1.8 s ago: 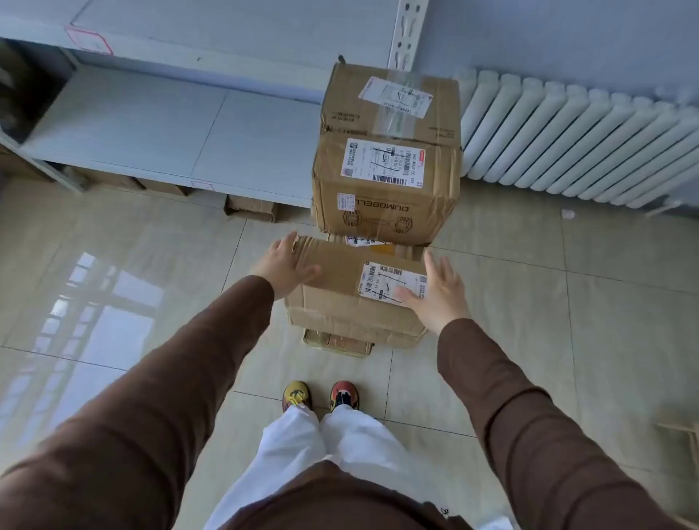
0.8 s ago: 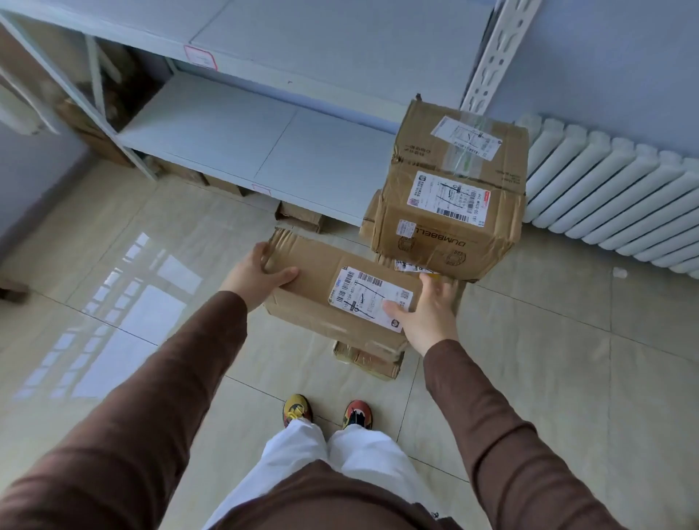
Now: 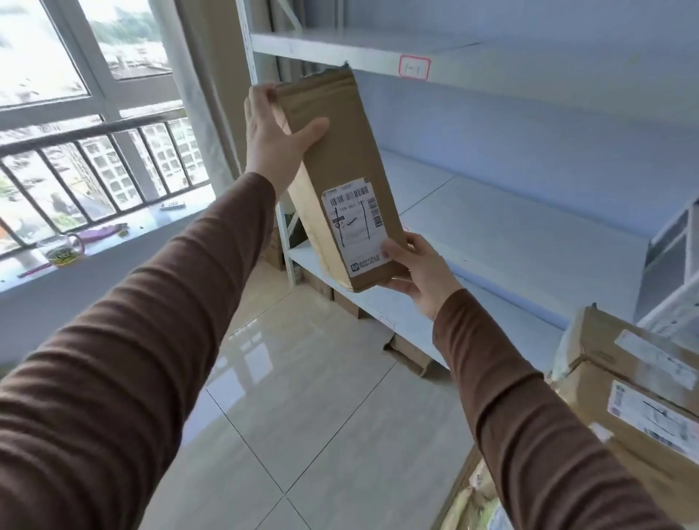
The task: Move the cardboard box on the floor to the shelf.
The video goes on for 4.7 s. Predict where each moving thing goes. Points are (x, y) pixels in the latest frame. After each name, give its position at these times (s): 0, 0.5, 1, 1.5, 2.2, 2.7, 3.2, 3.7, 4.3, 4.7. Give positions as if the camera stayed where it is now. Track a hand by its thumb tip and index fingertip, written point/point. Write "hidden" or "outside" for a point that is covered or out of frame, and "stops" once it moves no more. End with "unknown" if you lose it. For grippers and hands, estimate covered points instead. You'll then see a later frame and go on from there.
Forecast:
tall plain cardboard box: (333, 180) outside outside outside outside outside outside stops
left hand: (325, 119)/(284, 94) (348, 14)/outside (308, 1)/outside outside (299, 25)/(298, 6) (303, 27)/(304, 9) (308, 27)/(309, 10) (308, 30)/(308, 10) (304, 36)/(293, 1) (330, 88)/(326, 54)
right hand: (381, 248)/(387, 241) (362, 103)/(359, 85) (329, 7)/outside outside (307, 26)/(321, 4) (310, 29)/(329, 9) (313, 26)/(329, 15) (314, 25)/(333, 17) (309, 29)/(336, 4) (340, 84)/(361, 49)

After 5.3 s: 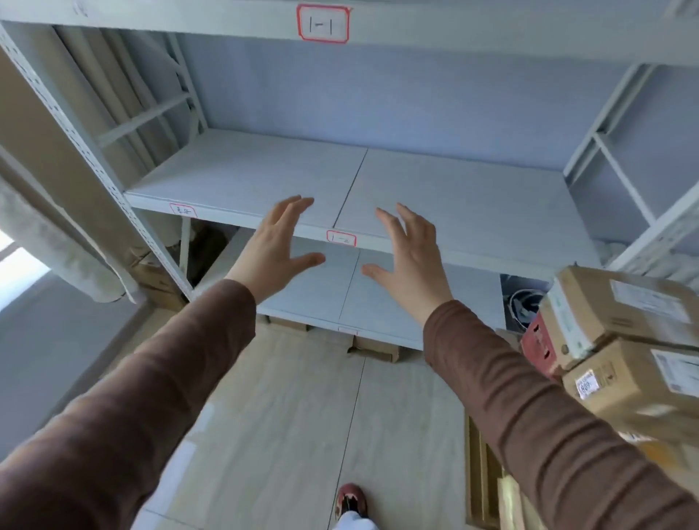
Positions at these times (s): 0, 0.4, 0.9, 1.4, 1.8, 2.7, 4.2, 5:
cardboard dumbbell box: (644, 391) (644, 391) (644, 391) (644, 391) (659, 389) (567, 346) outside outside
left hand: (322, 257)/(310, 201) (422, 354)/(407, 285) (649, 397)/(619, 328) (683, 392)/(623, 346) (671, 377)/(616, 355) (575, 381)/(522, 346) outside outside
right hand: (364, 267)/(381, 211) (455, 359)/(477, 295) (674, 386)/(692, 326) outside outside (689, 351)/(695, 294) outside outside

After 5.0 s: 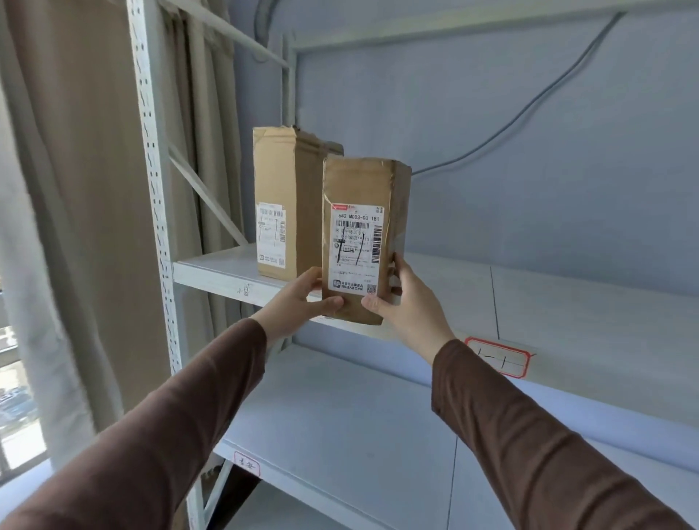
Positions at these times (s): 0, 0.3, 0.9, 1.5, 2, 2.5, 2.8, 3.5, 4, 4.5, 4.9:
cardboard dumbbell box: (364, 240) (368, 235) (373, 234) (379, 232) (378, 241) stops
left hand: (341, 300)/(340, 281) (347, 290)/(347, 271) (349, 289)/(349, 262) (358, 283)/(358, 259) (355, 291)/(333, 244) (447, 394)/(424, 324) outside/(583, 484) unknown
right hand: (361, 297)/(378, 261) (365, 289)/(392, 250) (365, 279)/(394, 247) (370, 276)/(395, 250) (378, 294)/(416, 257) (490, 408)/(523, 352) outside unknown

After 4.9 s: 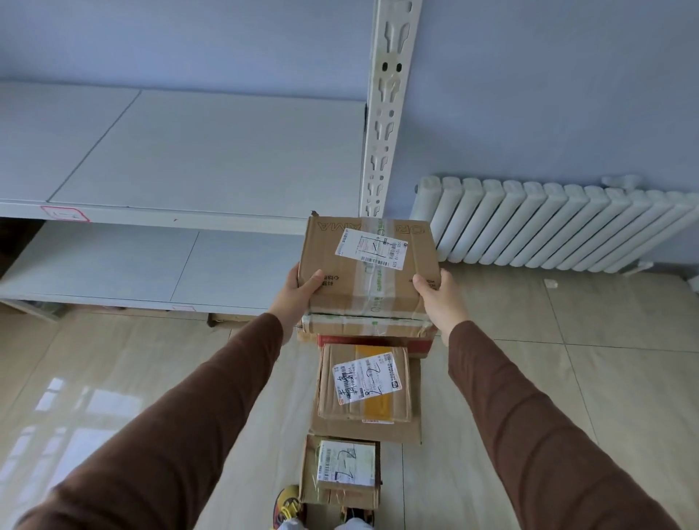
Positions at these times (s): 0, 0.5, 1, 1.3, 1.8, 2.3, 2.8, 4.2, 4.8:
cardboard box with green-printed tape: (369, 273) (314, 248) outside outside hidden hidden outside outside outside
left hand: (323, 272)/(314, 265) (245, 277)/(234, 261) outside outside outside outside outside outside outside
right hand: (416, 274)/(424, 273) (369, 266)/(388, 247) (38, 260)/(69, 188) outside unknown

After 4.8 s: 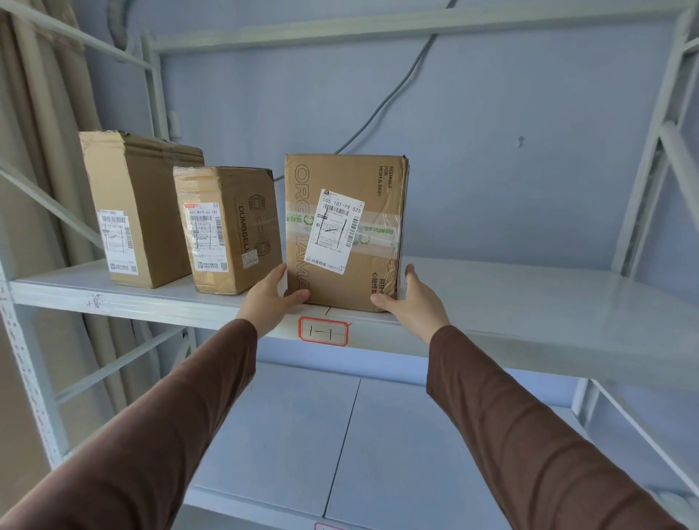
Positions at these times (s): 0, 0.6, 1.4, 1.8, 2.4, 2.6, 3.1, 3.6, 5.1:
left hand: (309, 290)/(290, 268) (391, 368)/(356, 317) outside outside outside outside outside unknown
right hand: (373, 295)/(411, 266) (452, 374)/(479, 329) outside outside outside outside outside unknown

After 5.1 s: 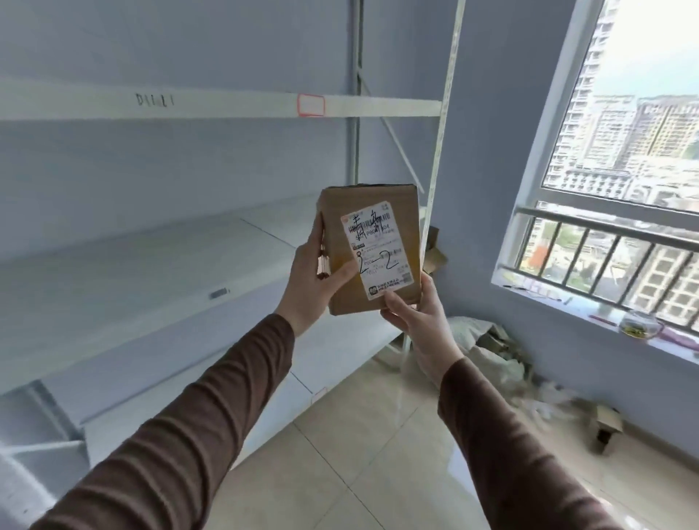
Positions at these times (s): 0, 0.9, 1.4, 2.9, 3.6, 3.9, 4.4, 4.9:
small cardboard box with yellow tape: (371, 248) (62, 286) (52, 287) (35, 264) hidden hidden hidden hidden
left hand: (358, 258)/(324, 211) (62, 331)/(6, 286) (49, 343)/outside (52, 312)/outside (303, 432)/(308, 369) outside unknown
right hand: (385, 295)/(400, 271) (104, 316)/(114, 296) (89, 321)/(99, 304) (103, 295)/(131, 263) (326, 439)/(373, 408) outside unknown

